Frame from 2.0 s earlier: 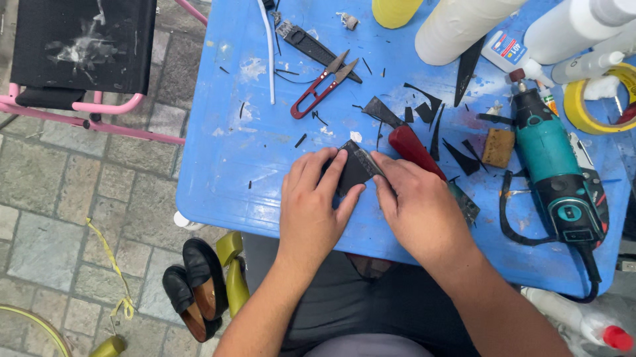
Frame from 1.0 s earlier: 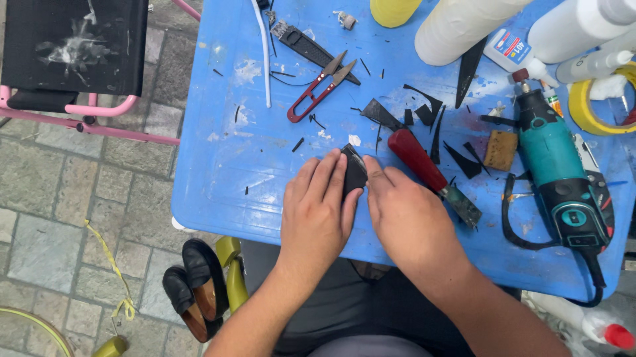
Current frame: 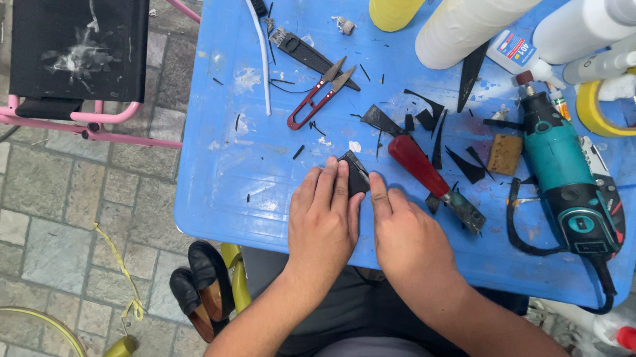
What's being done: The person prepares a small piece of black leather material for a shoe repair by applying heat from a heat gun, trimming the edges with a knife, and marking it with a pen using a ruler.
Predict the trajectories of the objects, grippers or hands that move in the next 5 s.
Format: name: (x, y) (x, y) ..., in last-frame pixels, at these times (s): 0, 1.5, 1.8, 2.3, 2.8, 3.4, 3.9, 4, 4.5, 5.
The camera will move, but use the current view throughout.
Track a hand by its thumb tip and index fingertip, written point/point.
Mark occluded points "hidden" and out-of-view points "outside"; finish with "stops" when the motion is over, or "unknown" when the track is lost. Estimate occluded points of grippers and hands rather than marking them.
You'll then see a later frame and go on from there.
square black leather piece: (350, 177) (351, 180) (346, 186) (363, 263) (377, 268) (358, 222) (334, 178) (336, 177) stops
red and grey utility knife: (364, 176) (386, 208) (411, 225) (436, 251) (439, 266) (421, 215) (374, 191) (371, 188) (363, 178) (356, 178)
narrow black leather strip: hidden (367, 170) (380, 214) (375, 222) stops
left hand: (357, 195)/(340, 163) (359, 196)/(342, 162) (357, 203)/(333, 162) (368, 274)/(362, 257) (362, 275)/(374, 260) (342, 233)/(329, 210) (345, 199)/(325, 159) (341, 197)/(328, 159) (346, 199)/(333, 163) (343, 198)/(335, 161)
right hand: (385, 222)/(379, 174) (407, 247)/(399, 201) (406, 236)/(410, 206) (393, 257)/(396, 245) (396, 265)/(396, 255) (376, 230)/(383, 208) (368, 198)/(367, 171) (368, 196)/(366, 169) (365, 194)/(364, 165) (359, 196)/(359, 166)

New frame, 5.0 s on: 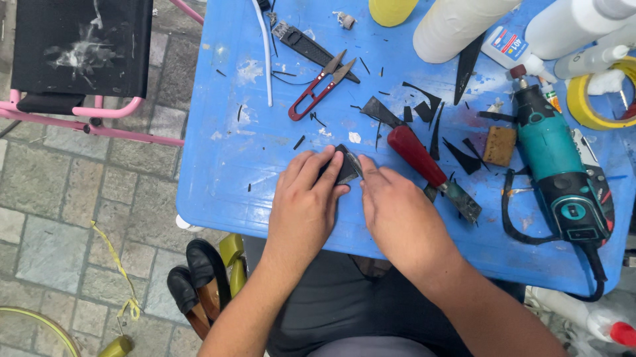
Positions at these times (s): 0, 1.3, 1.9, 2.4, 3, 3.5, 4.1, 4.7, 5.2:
square black leather piece: (344, 167) (343, 165) (344, 166) (343, 164) (366, 225) (365, 231) (332, 171) (340, 172) (343, 170)
red and grey utility knife: (359, 170) (364, 179) (369, 190) (373, 192) (394, 202) (429, 163) (388, 178) (378, 158) (358, 167)
narrow black leather strip: (380, 206) (380, 206) (380, 206) (380, 206) (380, 206) (380, 206) (378, 194) (379, 170) (379, 151)
left hand: (346, 189)/(339, 152) (345, 183)/(341, 151) (346, 184)/(342, 152) (348, 184)/(342, 151) (365, 223)/(352, 189) (356, 225)/(350, 189) (339, 194)/(321, 161) (348, 196)/(329, 165) (348, 191)/(332, 156)
right hand: (362, 187)/(362, 158) (380, 214)/(376, 173) (390, 231)/(384, 186) (389, 231)/(386, 191) (383, 219)/(381, 215) (407, 169)/(408, 162) (379, 197)/(392, 177) (379, 175)/(384, 145) (364, 183)/(363, 155)

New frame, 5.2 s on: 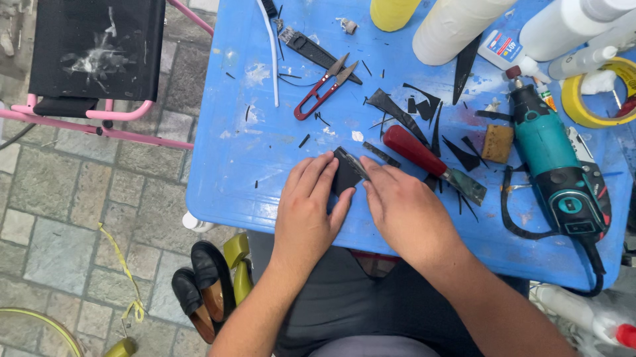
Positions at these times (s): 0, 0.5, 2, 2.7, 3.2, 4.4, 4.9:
right hand: (366, 185)/(364, 159) (368, 193)/(363, 159) (388, 214)/(378, 176) (363, 189)/(360, 159) (361, 191)/(357, 159) (370, 207)/(366, 169) (374, 214)/(369, 170)

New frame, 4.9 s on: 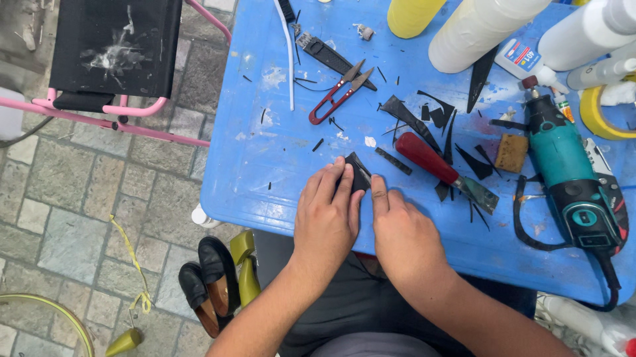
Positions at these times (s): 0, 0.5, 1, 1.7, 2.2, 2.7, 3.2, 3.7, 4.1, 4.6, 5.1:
square black leather piece: (355, 176) (354, 176) (355, 176) (356, 177) (356, 175) (357, 175) (356, 176) (358, 207) (360, 217) (354, 223) (352, 225)
red and grey utility knife: (366, 176) (369, 182) (374, 189) (379, 196) (381, 199) (383, 203) (399, 218) (401, 193) (395, 198) (394, 210) (431, 168)
narrow black leather strip: hidden hidden hidden hidden hidden hidden hidden (371, 197) (376, 214) (373, 217) (369, 194)
left hand: (359, 193)/(348, 166) (359, 193)/(348, 166) (359, 193)/(347, 166) (360, 195)/(349, 167) (360, 194)/(349, 166) (360, 194)/(349, 165) (360, 197)/(344, 163) (363, 220)/(348, 185) (364, 226)/(358, 196) (371, 238)/(358, 216) (367, 229)/(348, 213)
right hand: (386, 219)/(382, 176) (393, 230)/(385, 181) (398, 235)/(391, 188) (403, 242)/(394, 194) (407, 245)/(397, 196) (408, 248)/(399, 200) (404, 247)/(405, 207) (388, 212)/(384, 201) (393, 221)/(380, 207) (380, 230)/(373, 217) (411, 184)/(401, 186)

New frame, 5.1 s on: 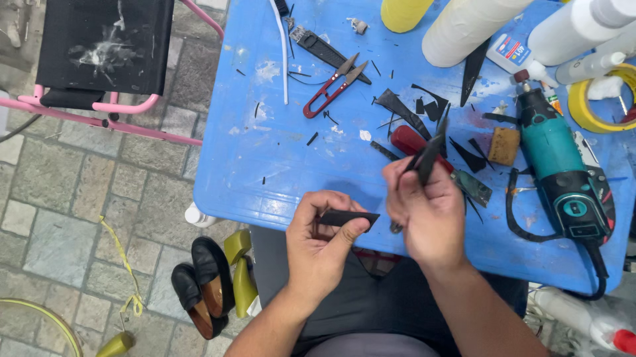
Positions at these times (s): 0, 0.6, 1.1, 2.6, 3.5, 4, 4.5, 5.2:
square black leather piece: (348, 218) (353, 178) (330, 186) (341, 173) (339, 175) (339, 174) (339, 173) (319, 202)
red and grey utility knife: (426, 161) (395, 168) (393, 170) (358, 171) (359, 181) (364, 188) (368, 194) (411, 178)
narrow black leather strip: (365, 188) (360, 161) (359, 158) (376, 131) stops
left hand: (363, 222)/(344, 207) (326, 173)/(312, 171) (343, 198)/(325, 155) (351, 188)/(335, 156) (344, 186)/(333, 158) (343, 185)/(332, 158) (344, 186)/(333, 157) (352, 194)/(339, 183)
right hand: (407, 177)/(397, 179) (389, 178)/(394, 161) (383, 182)/(377, 169) (364, 193)/(369, 173) (377, 215)/(377, 179) (384, 229)/(383, 188) (391, 235)/(389, 195) (420, 197)/(424, 168)

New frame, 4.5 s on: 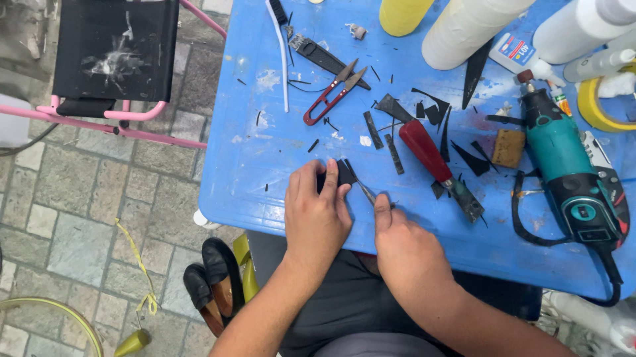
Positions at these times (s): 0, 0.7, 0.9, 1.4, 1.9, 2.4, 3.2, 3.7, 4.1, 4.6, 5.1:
square black leather piece: (338, 177) (316, 207) (325, 249) (298, 230) (310, 201) (352, 191) (352, 191) (362, 192) (383, 225) (385, 221) (318, 204)
red and grey utility knife: (370, 196) (409, 181) (443, 199) stops
blue marker pen: hidden (250, 253) (250, 253) (286, 224) (282, 259) (207, 301) (329, 157) (338, 158) stops
clear plastic ruler: hidden hidden hidden hidden hidden hidden outside (497, 191) (408, 188) (374, 216) (362, 201)
left hand: (345, 189)/(334, 160) (352, 197)/(338, 187) (379, 238)/(368, 224) (279, 227)/(279, 227) (277, 262)/(274, 258) (215, 300)/(211, 300) (308, 162)/(309, 149) (371, 204)/(333, 183) (377, 252)/(376, 202) (399, 265)/(360, 245) (325, 225)/(295, 203)
right hand: (393, 237)/(391, 198) (421, 200)/(425, 170) (410, 221)/(408, 195) (354, 214)/(349, 202) (388, 212)/(393, 181) (574, 149)/(583, 139) outside (548, 243)/(551, 222) (443, 221)/(446, 196) (416, 235)/(414, 208) (385, 228)/(390, 204)

